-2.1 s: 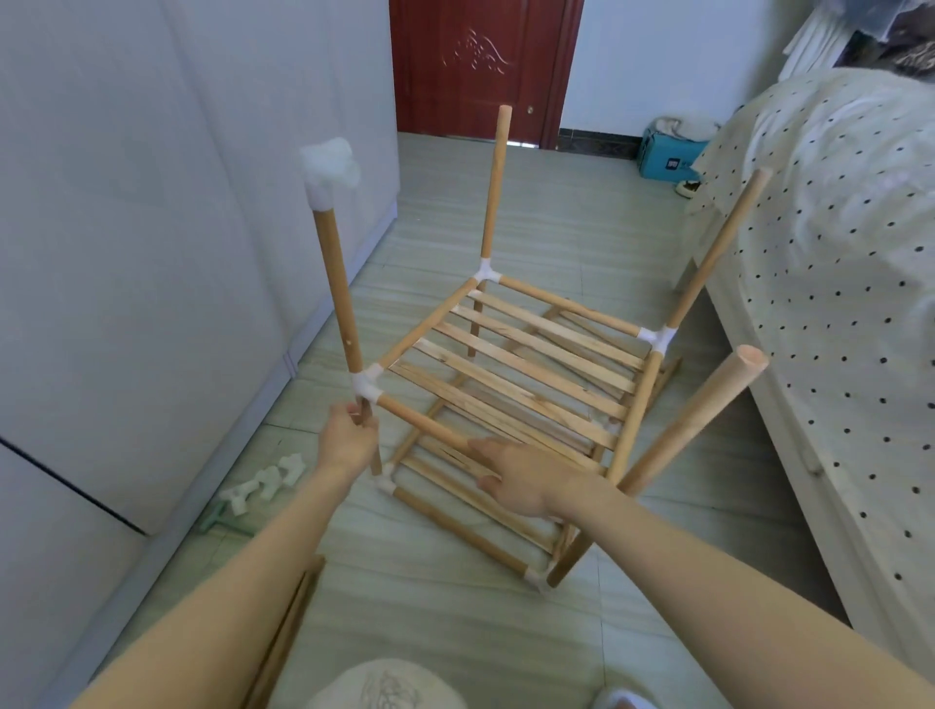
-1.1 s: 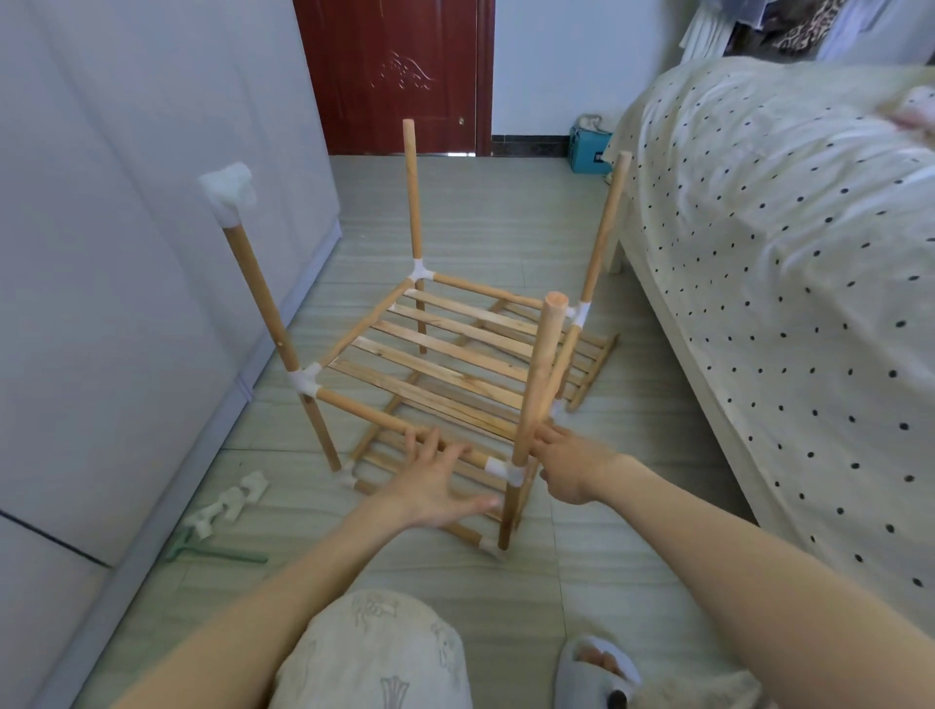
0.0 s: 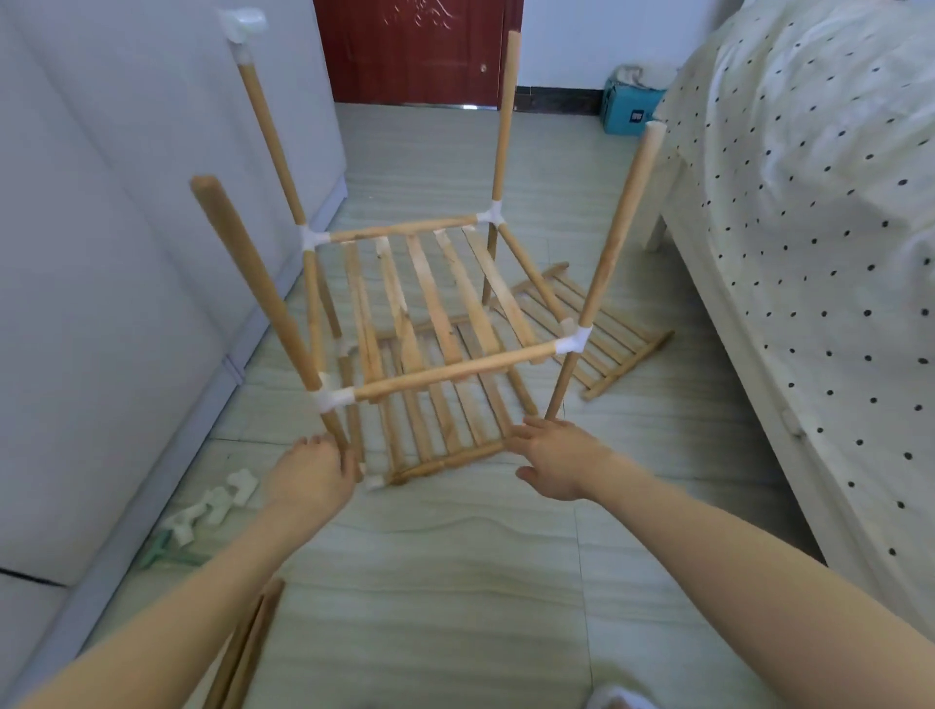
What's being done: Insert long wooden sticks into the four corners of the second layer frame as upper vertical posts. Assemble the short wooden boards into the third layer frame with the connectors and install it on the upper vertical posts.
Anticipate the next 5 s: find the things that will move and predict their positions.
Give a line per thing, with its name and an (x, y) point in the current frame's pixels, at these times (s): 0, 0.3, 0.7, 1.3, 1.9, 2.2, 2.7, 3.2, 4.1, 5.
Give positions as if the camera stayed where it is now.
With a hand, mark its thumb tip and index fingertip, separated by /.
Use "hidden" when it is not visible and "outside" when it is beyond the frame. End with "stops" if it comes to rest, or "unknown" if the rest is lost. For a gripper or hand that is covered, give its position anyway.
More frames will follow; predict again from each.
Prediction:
wooden rack frame with posts: (424, 310) (439, 329) (439, 329) (439, 329) (439, 329) (439, 329) (439, 329) (439, 329) (439, 329) (423, 389)
slatted wooden shelf panel: (587, 329) (587, 329) (587, 329) (579, 350) (586, 353) (635, 343) (590, 382) (673, 371) outside (499, 255)
left hand: (347, 443)/(335, 449) (483, 465)/(483, 428) (492, 471)/(482, 439) (484, 470)/(479, 441) (475, 487)/(476, 452) (494, 476)/(493, 458) (437, 424)/(454, 389) (392, 447)/(413, 385) (226, 286)/(70, 144) (308, 484)/(291, 480)
right hand: (517, 465)/(499, 434) (607, 453)/(594, 425) (592, 418)/(586, 393) (586, 430)/(571, 422) (580, 398)/(579, 397) (584, 342)/(580, 329) (589, 388)/(605, 384) (705, 276)/(704, 296) unknown

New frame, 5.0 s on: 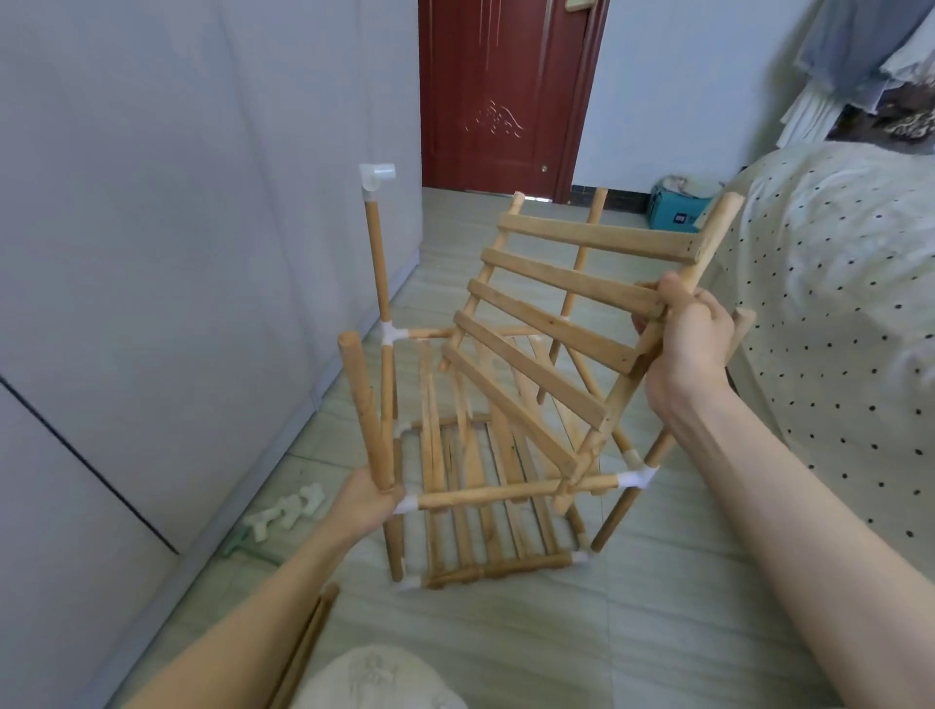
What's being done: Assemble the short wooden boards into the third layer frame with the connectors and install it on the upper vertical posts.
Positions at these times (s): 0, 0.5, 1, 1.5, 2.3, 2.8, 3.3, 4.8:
wooden rack frame with posts: (482, 431) (525, 488) (539, 485) stops
slatted wooden shelf panel: (570, 329) (607, 366) (670, 353) (737, 278) (708, 237) (629, 292) (607, 362) (620, 343)
left hand: (398, 488)/(392, 480) (441, 594)/(421, 579) (439, 402)/(443, 379) (551, 329)/(560, 330) (538, 227)/(542, 205) (506, 264)/(513, 240) (440, 178)/(436, 181) (494, 202)/(461, 230)
right hand: (664, 277)/(657, 289) (714, 296)/(709, 312) (785, 301)/(778, 309) (901, 281)/(895, 285) (828, 300)/(800, 402) (639, 220)/(658, 246) (639, 313)/(637, 323) (641, 300)/(646, 312)

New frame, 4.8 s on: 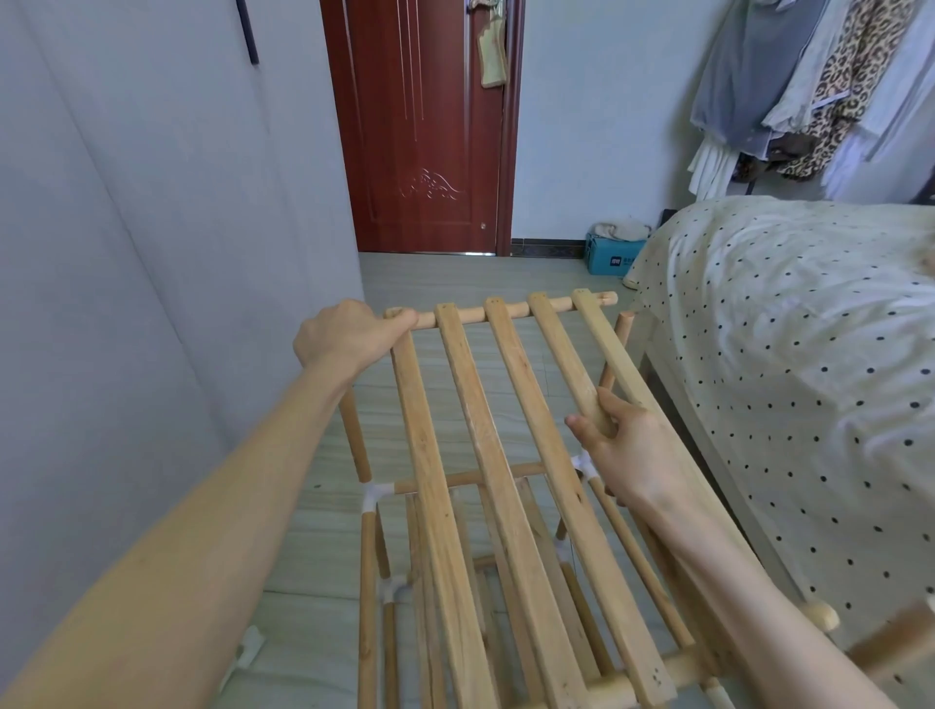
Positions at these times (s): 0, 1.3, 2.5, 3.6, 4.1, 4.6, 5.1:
slatted wooden shelf panel: (552, 475) (540, 462) (540, 462) (540, 462) (540, 462) (540, 462) (501, 432)
white three-way plastic connector: (217, 671) (217, 671) (202, 658) (284, 338) (639, 219) (692, 261) (649, 283)
left hand: (406, 314)/(374, 346) (266, 420)/(282, 421) (229, 675)/(227, 630) (281, 363)/(245, 335) (627, 245)/(626, 227) (628, 260)/(628, 256) (596, 305)/(588, 303)
right hand: (572, 410)/(579, 422) (489, 413)/(513, 359) (310, 611)/(339, 596) (304, 345)/(291, 358) (636, 231)/(621, 221) (686, 266)/(683, 249) (664, 284)/(650, 263)

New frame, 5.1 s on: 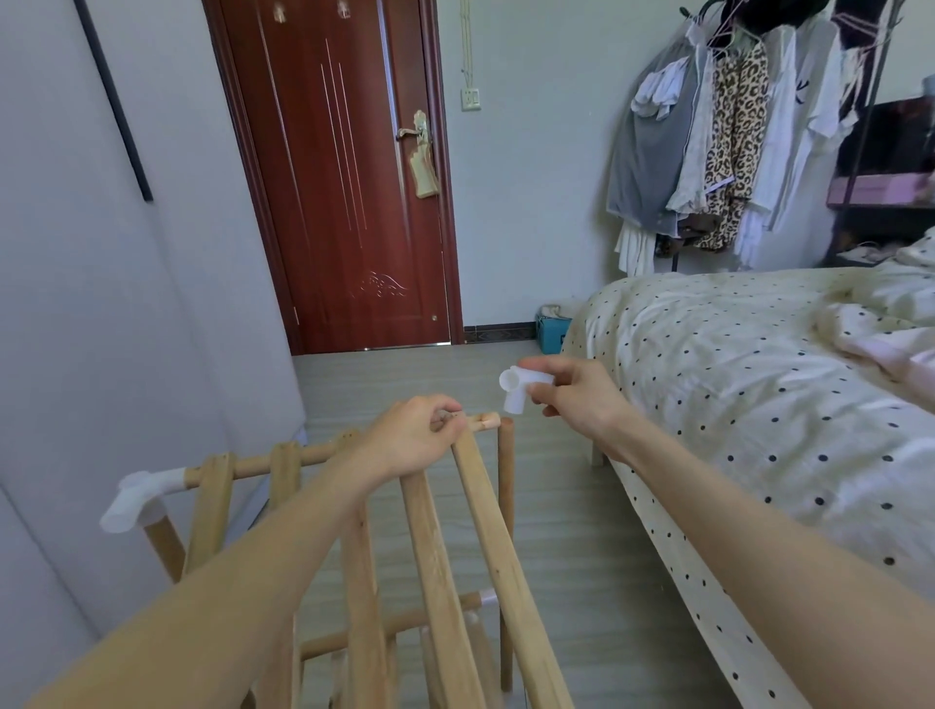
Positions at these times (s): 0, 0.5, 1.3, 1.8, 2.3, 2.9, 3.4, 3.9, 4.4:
slatted wooden shelf panel: (362, 585) (356, 577) (347, 577) (340, 581) (341, 575) (347, 578) (354, 583) (360, 589) (359, 616)
white three-way plastic connector: (519, 384) (516, 387) (507, 399) (495, 411) (498, 406) (498, 406) (505, 429) (504, 425) (487, 420)
left hand: (463, 415)/(463, 410) (460, 406)/(462, 409) (457, 402)/(459, 404) (455, 405)/(458, 411) (453, 384)/(457, 388) (461, 390)/(464, 401) (474, 403)/(474, 415) (438, 409)/(462, 392) (115, 435)/(141, 421)
right hand: (533, 384)/(518, 362) (530, 383)/(516, 361) (518, 400)/(511, 373) (497, 414)/(493, 382) (509, 440)/(510, 406) (526, 393)/(495, 405) (504, 402)/(479, 425) (510, 394)/(514, 411) (272, 428)/(281, 417)

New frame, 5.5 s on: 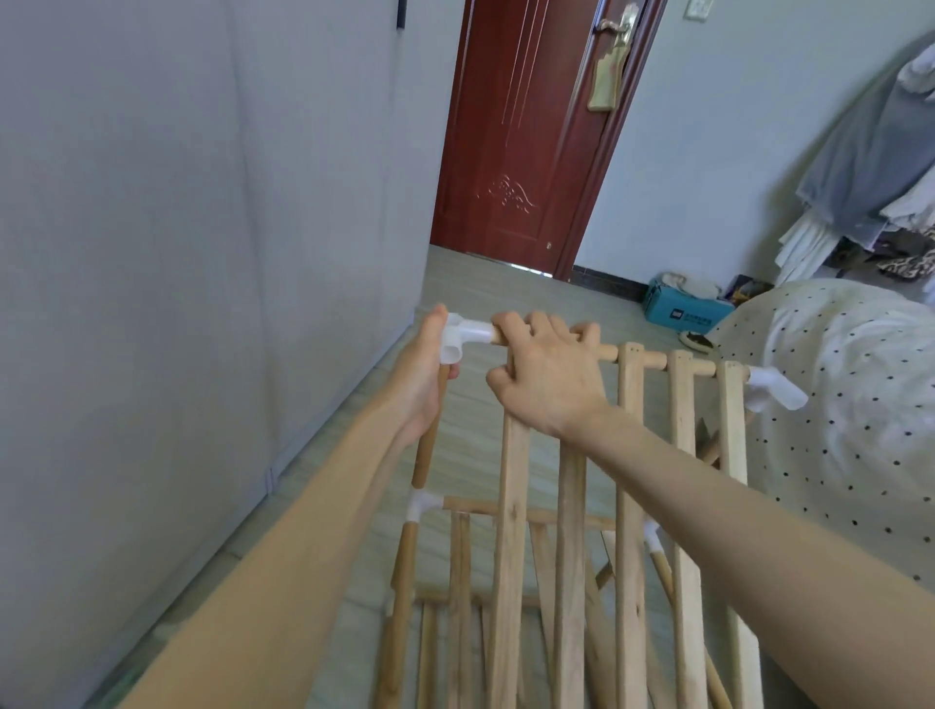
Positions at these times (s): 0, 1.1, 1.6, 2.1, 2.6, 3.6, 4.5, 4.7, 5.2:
slatted wooden shelf panel: (628, 512) (645, 540) (714, 566) (728, 565) (716, 575) (728, 561) (742, 575) stops
white three-way plastic connector: hidden hidden hidden hidden hidden (247, 630) (247, 630) (247, 630) (229, 652)
left hand: (442, 307)/(467, 326) (441, 302)/(466, 335) (441, 304)/(468, 337) (439, 302)/(461, 333) (439, 301)/(463, 336) (439, 353)/(440, 356) (41, 682)/(79, 670) outside/(126, 692) (233, 653)/(264, 588)
right hand: (497, 362)/(498, 332) (503, 607)/(500, 646) (554, 610)/(582, 693) (554, 564)/(584, 638) (546, 608)/(561, 657) (588, 598)/(594, 574) (122, 650)/outside (228, 689)/(248, 682) outside

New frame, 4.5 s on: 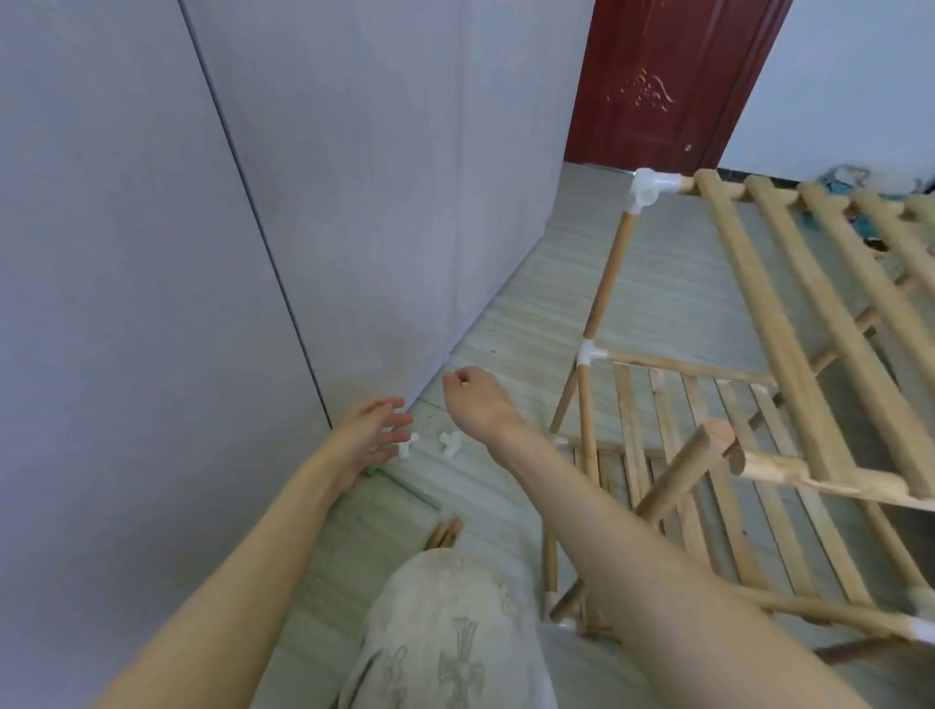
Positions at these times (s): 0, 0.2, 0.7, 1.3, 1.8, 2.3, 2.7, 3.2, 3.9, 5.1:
white three-way plastic connector: (450, 443) (450, 443) (446, 448) (439, 456) (460, 345) (825, 336) (904, 403) (837, 444) (829, 406) (816, 397)
left hand: (393, 401)/(406, 403) (395, 451)/(402, 447) (440, 457)/(456, 420) (442, 454)/(439, 447) (455, 335)/(450, 318) (764, 346)/(809, 271) (833, 401)/(877, 337) (730, 491)/(751, 425) (730, 472)/(712, 408) (761, 424)/(786, 352)
right hand: (450, 373)/(440, 399) (469, 445)/(473, 451) (478, 526)/(491, 510) (474, 490)/(473, 494) (493, 340)/(466, 338) (850, 337)/(836, 328) (871, 391)/(883, 366) (823, 440)/(824, 408) (818, 412)/(827, 379) (798, 397)/(825, 374)

